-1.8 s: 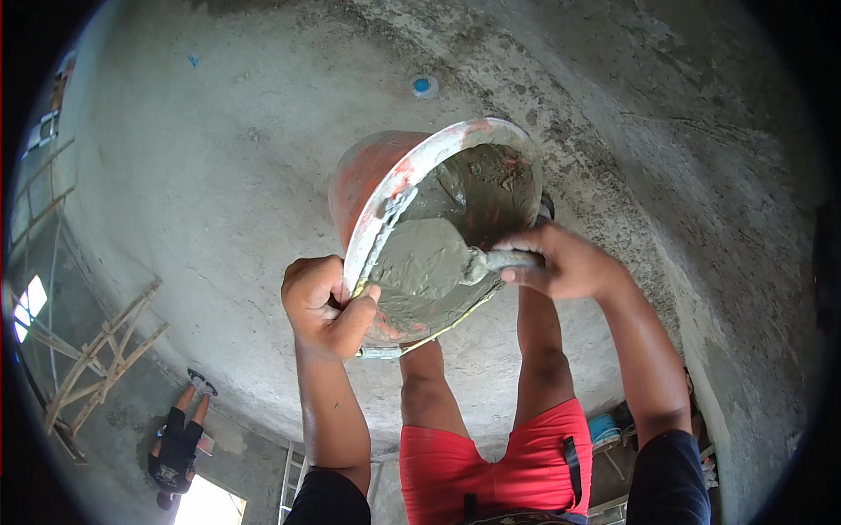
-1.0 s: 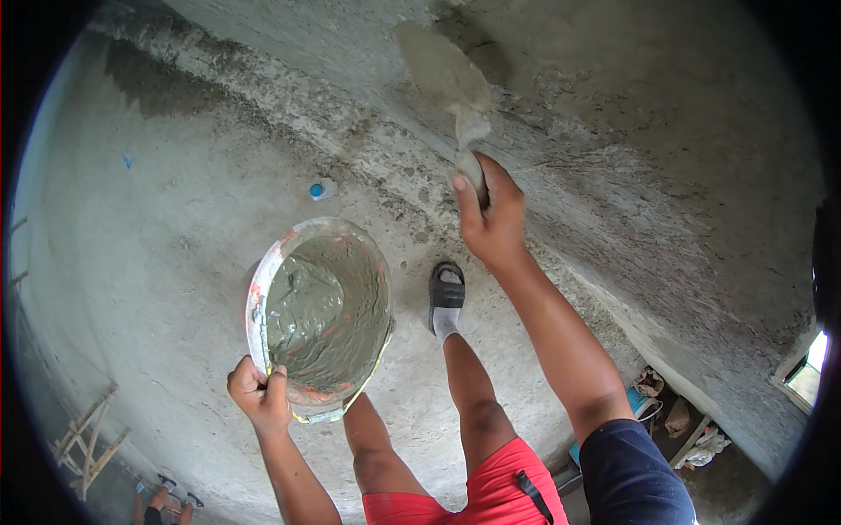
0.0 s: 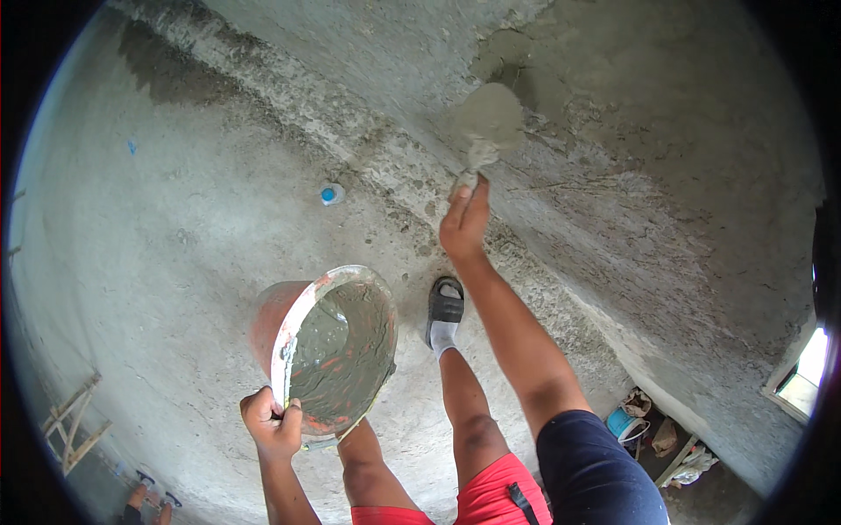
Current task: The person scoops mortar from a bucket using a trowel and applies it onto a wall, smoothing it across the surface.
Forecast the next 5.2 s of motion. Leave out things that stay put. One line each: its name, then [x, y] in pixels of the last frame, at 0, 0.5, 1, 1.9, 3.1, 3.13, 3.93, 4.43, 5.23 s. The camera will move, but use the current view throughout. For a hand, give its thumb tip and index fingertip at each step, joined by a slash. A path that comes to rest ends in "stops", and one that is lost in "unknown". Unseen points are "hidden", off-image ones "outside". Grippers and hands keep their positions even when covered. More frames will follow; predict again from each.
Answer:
orange bucket with white rim: [326, 350] [341, 351] [346, 360] [349, 361] [327, 327] [329, 325] [345, 330] [340, 323] [341, 280]
mortar trowel: [484, 135] [476, 126] [559, 153] [506, 107] [376, 311] [372, 308] [359, 337] [402, 331] [459, 225]
left hand: [292, 402]/[275, 418] [305, 403]/[289, 417] [316, 412]/[301, 426] [321, 411]/[305, 425] [300, 395]/[283, 418] [300, 397]/[283, 417] [299, 401]/[278, 419] [298, 399]/[282, 414] [281, 365]/[266, 382]
right hand: [462, 186]/[466, 168] [478, 181]/[491, 173] [548, 215]/[563, 200] [503, 164]/[522, 153] [418, 335]/[421, 329] [414, 331]/[418, 328] [407, 333]/[397, 363] [456, 374]/[449, 352] [467, 275]/[484, 246]

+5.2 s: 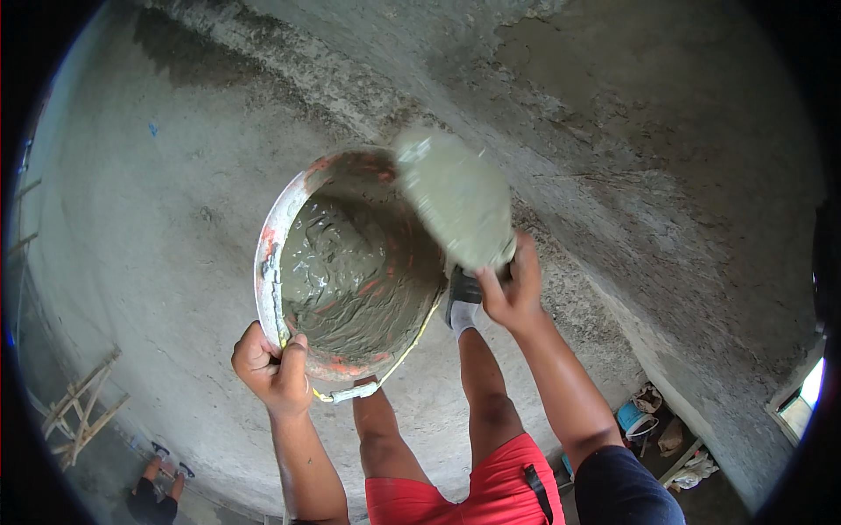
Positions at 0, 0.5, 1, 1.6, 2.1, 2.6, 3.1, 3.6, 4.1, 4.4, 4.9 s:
orange bucket with white rim: [351, 265] [331, 299] [333, 303] [340, 314] [350, 330] [345, 332] [354, 335] [360, 335] [349, 349] [347, 350] [348, 439]
mortar trowel: [467, 214] [495, 91] [487, 101] [490, 104] [512, 118] [567, 161] [527, 114] [523, 102] [533, 126] [544, 89] [591, 337]
left hand: [294, 343]/[279, 359] [283, 359]/[280, 364] [283, 360]/[270, 372] [296, 372]/[284, 384] [310, 383]/[297, 397] [310, 389]/[296, 403] [320, 389]/[304, 402] [330, 389]/[313, 404] [323, 402]/[309, 416] [320, 406]/[306, 420] [314, 479]/[306, 492]
right hand: [473, 262]/[491, 235] [451, 134]/[464, 132] [460, 134]/[466, 132] [483, 152]/[500, 151] [502, 168]/[523, 165] [546, 200]/[562, 198] [526, 166]/[550, 166] [520, 165]/[546, 161] [533, 179]/[557, 176] [534, 165]/[560, 159] [585, 362]/[592, 353]

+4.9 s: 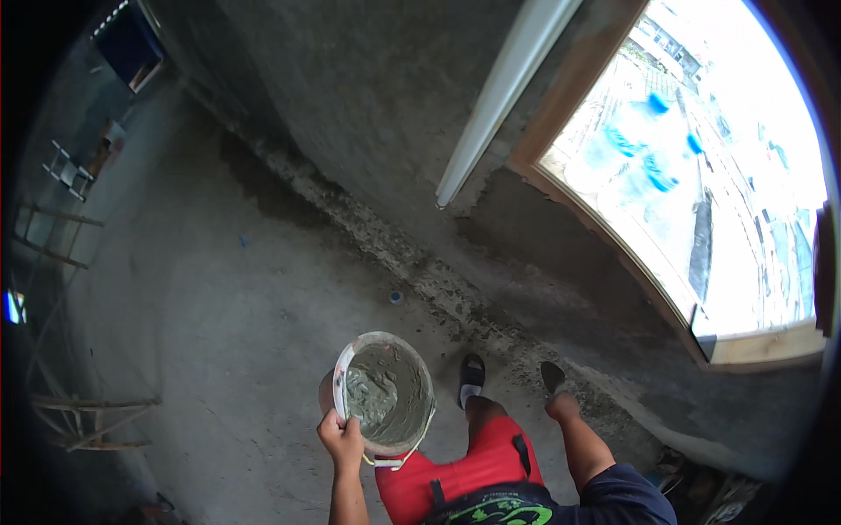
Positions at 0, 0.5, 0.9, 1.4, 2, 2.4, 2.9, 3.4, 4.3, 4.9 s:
orange bucket with white rim: [378, 392] [412, 399] [421, 394] [428, 384] [400, 376] [389, 368] [384, 381] stops
mortar trowel: [555, 383] [573, 381] [573, 366] [568, 335] [552, 341] [500, 342] [465, 273] [496, 275] [507, 286] [512, 274]
left hand: [353, 420]/[346, 428] [375, 426]/[371, 441] [395, 426]/[394, 438] [407, 423]/[406, 432] [376, 404]/[377, 409] [370, 393]/[367, 399] [361, 410]/[356, 416] stops
right hand: [552, 401]/[560, 397] [567, 393]/[573, 393] [571, 376]/[573, 375] [573, 344]/[575, 346] [552, 355]/[558, 355] [506, 365]/[515, 360] [474, 305]/[480, 293] [497, 308]/[505, 298] [495, 314]/[506, 305] [495, 299]/[508, 293]

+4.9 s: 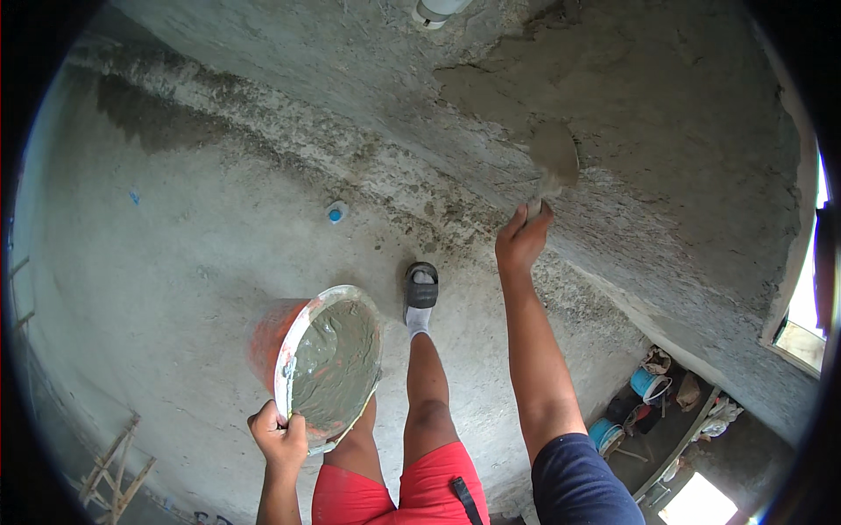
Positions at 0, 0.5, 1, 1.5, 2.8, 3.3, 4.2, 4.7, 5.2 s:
orange bucket with white rim: [319, 365] [330, 373] [344, 380] [325, 380] [331, 367] [343, 370] [348, 337] [343, 319] [327, 292]
mortar trowel: [552, 168] [470, 105] [493, 103] [488, 106] [510, 126] [519, 226] [358, 353] [377, 365] [461, 262]
left hand: [291, 415]/[281, 428] [304, 418]/[294, 428] [316, 426]/[307, 437] [302, 427]/[293, 437] [304, 417]/[294, 430] [307, 411]/[296, 429] [298, 387]/[278, 407] [302, 360]/[272, 390] [273, 337]/[254, 367]
right hand: [519, 205]/[541, 198] [478, 172]/[497, 155] [498, 183]/[518, 165] [490, 179]/[512, 158] [522, 203]/[539, 182] [524, 270]/[538, 254] [399, 345]/[392, 334] [435, 395]/[419, 374] [462, 311]/[479, 282]

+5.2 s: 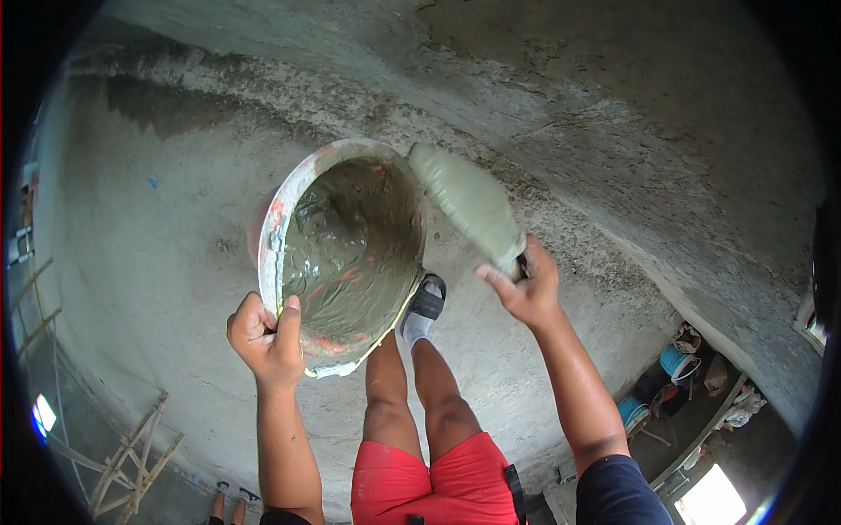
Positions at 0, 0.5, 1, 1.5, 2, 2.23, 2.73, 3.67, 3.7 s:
orange bucket with white rim: [339, 253] [356, 281] [348, 287] [353, 302] [352, 310] [352, 310] [353, 315] [363, 316] [364, 316]
mortar trowel: [478, 218] [505, 92] [503, 94] [538, 98] [550, 137] [518, 82] [541, 92] [526, 151] [524, 150]
left hand: [288, 300]/[269, 331] [307, 321]/[288, 342] [311, 334]/[293, 354] [314, 347]/[299, 366] [318, 356]/[301, 373] [319, 353]/[305, 371] [321, 355]/[305, 375] [328, 358]/[312, 376] [328, 359]/[312, 378]
right hand: [480, 269]/[499, 238] [499, 146]/[507, 138] [511, 154]/[519, 142] [535, 157]/[548, 147] [548, 186]/[561, 175] [528, 139]/[543, 131] [540, 148]/[558, 138] [534, 188]/[551, 186] [535, 186]/[552, 183]

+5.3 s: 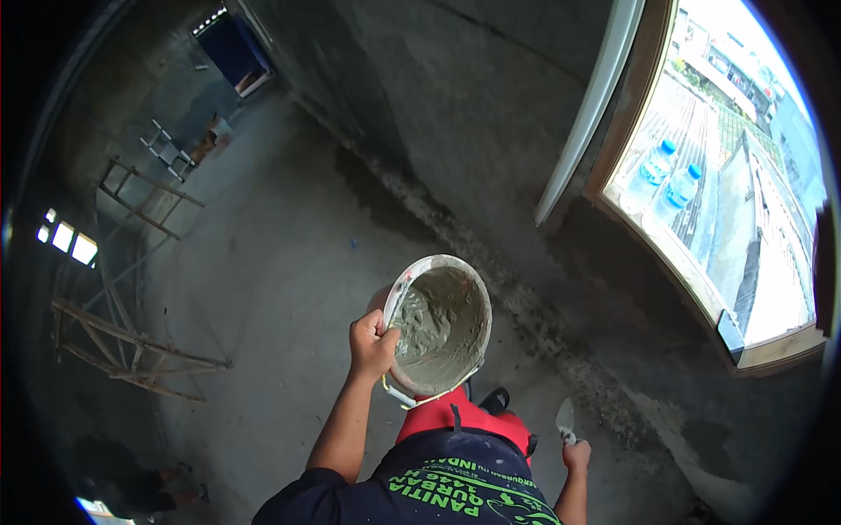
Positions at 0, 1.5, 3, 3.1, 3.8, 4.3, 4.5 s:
orange bucket with white rim: [434, 325] [443, 259] [520, 305] [520, 305] [477, 343] stops
mortar trowel: [566, 423] [458, 300] [561, 318] [567, 317] [593, 321] [586, 305] [594, 290]
left hand: [393, 329]/[380, 338] [418, 234]/[394, 227] [488, 313]/[477, 317] [489, 314]/[479, 318] [453, 349]/[445, 349] [457, 354]/[449, 355] [460, 354]/[451, 355]
right hand: [566, 440]/[575, 443] [499, 314]/[497, 313] [559, 347]/[566, 338] [561, 343]/[568, 335] [584, 346]/[592, 340] [583, 332]/[593, 326] [587, 319]/[598, 313]

